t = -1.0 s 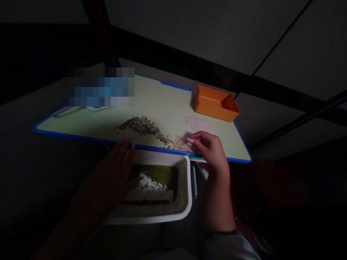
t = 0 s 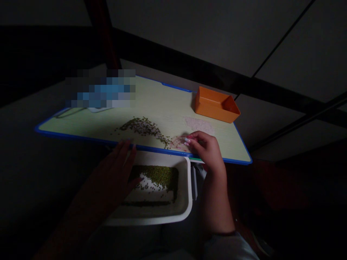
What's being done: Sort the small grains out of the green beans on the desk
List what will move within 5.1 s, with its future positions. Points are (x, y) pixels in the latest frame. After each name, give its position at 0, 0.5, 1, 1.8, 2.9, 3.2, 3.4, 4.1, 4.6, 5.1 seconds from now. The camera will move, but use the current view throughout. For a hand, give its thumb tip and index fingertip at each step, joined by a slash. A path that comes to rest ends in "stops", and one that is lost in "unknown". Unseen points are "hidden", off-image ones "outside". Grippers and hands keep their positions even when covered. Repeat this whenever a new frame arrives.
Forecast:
clear pink plastic protractor: (180, 143) (179, 144) (181, 143) (176, 143) (176, 143) (176, 144) (176, 144) (175, 143) stops
right hand: (187, 140)/(186, 141) (186, 140)/(185, 141) (188, 138)/(187, 141) (182, 139)/(182, 140) (182, 140)/(182, 142) (183, 140)/(183, 142) (182, 141)/(182, 143) (182, 140)/(181, 141) stops

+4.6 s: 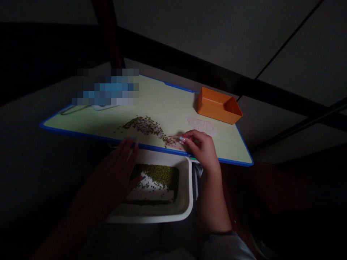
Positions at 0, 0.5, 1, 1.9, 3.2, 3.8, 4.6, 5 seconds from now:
clear pink plastic protractor: (175, 142) (175, 143) (176, 143) (177, 141) (188, 143) (190, 140) (192, 135) (191, 136)
right hand: (182, 139)/(182, 140) (182, 139)/(180, 141) (182, 139)/(181, 140) (183, 138)/(182, 139) (195, 139)/(195, 141) (197, 137)/(197, 138) (200, 133)/(200, 135) (199, 134)/(198, 135)

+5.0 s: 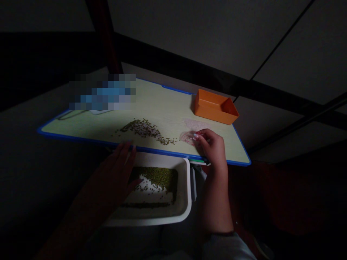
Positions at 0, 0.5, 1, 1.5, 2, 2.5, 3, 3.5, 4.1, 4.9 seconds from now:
clear pink plastic protractor: (188, 138) (188, 135) (186, 140) (186, 143) (184, 141) (187, 138) (185, 137) (179, 134) (184, 140) (181, 142)
right hand: (196, 135)/(195, 136) (195, 134)/(195, 136) (193, 137)/(192, 138) (193, 140)/(193, 141) (191, 138)/(191, 139) (195, 135)/(195, 137) (192, 135)/(192, 136) (187, 132)/(185, 133) (192, 136)/(191, 137) (188, 139)/(187, 140)

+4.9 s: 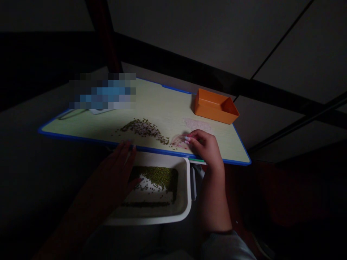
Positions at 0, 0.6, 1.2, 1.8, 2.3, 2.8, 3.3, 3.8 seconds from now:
clear pink plastic protractor: (181, 142) (180, 144) (178, 144) (178, 144) (176, 143) (181, 143) (186, 142) (187, 138)
right hand: (188, 139)/(187, 140) (187, 140)/(187, 141) (185, 140)/(184, 142) (185, 140)/(185, 142) (183, 140)/(182, 141) (189, 140)/(189, 142) (193, 139)/(193, 141) (194, 136)/(194, 138)

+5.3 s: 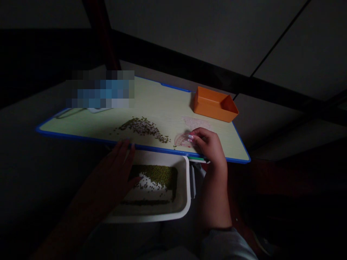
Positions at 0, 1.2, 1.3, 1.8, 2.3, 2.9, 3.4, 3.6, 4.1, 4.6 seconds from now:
right hand: (191, 136)/(190, 138) (187, 138)/(186, 139) (187, 138)/(186, 140) (186, 139)/(185, 141) (185, 139)/(183, 139) (185, 139)/(183, 140) (189, 139)/(187, 140) (186, 139)/(185, 141) (188, 137)/(188, 138) (187, 135)/(187, 137)

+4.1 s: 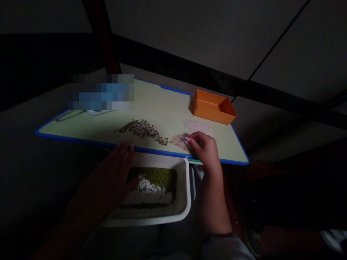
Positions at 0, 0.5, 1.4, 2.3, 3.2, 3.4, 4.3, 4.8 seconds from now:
clear pink plastic protractor: (179, 142) (179, 140) (179, 132) (175, 137) (181, 144) (180, 145) (174, 144) (184, 140)
left hand: (139, 177)/(133, 149) (138, 176)/(133, 149) (132, 177)/(132, 149) (136, 177)/(133, 150) stops
right hand: (188, 139)/(187, 141) (187, 137)/(187, 139) (186, 131)/(186, 133) (181, 134)/(179, 134) (187, 139)/(185, 140) (186, 140)/(184, 141) (179, 141)/(178, 142) (192, 137)/(190, 138)

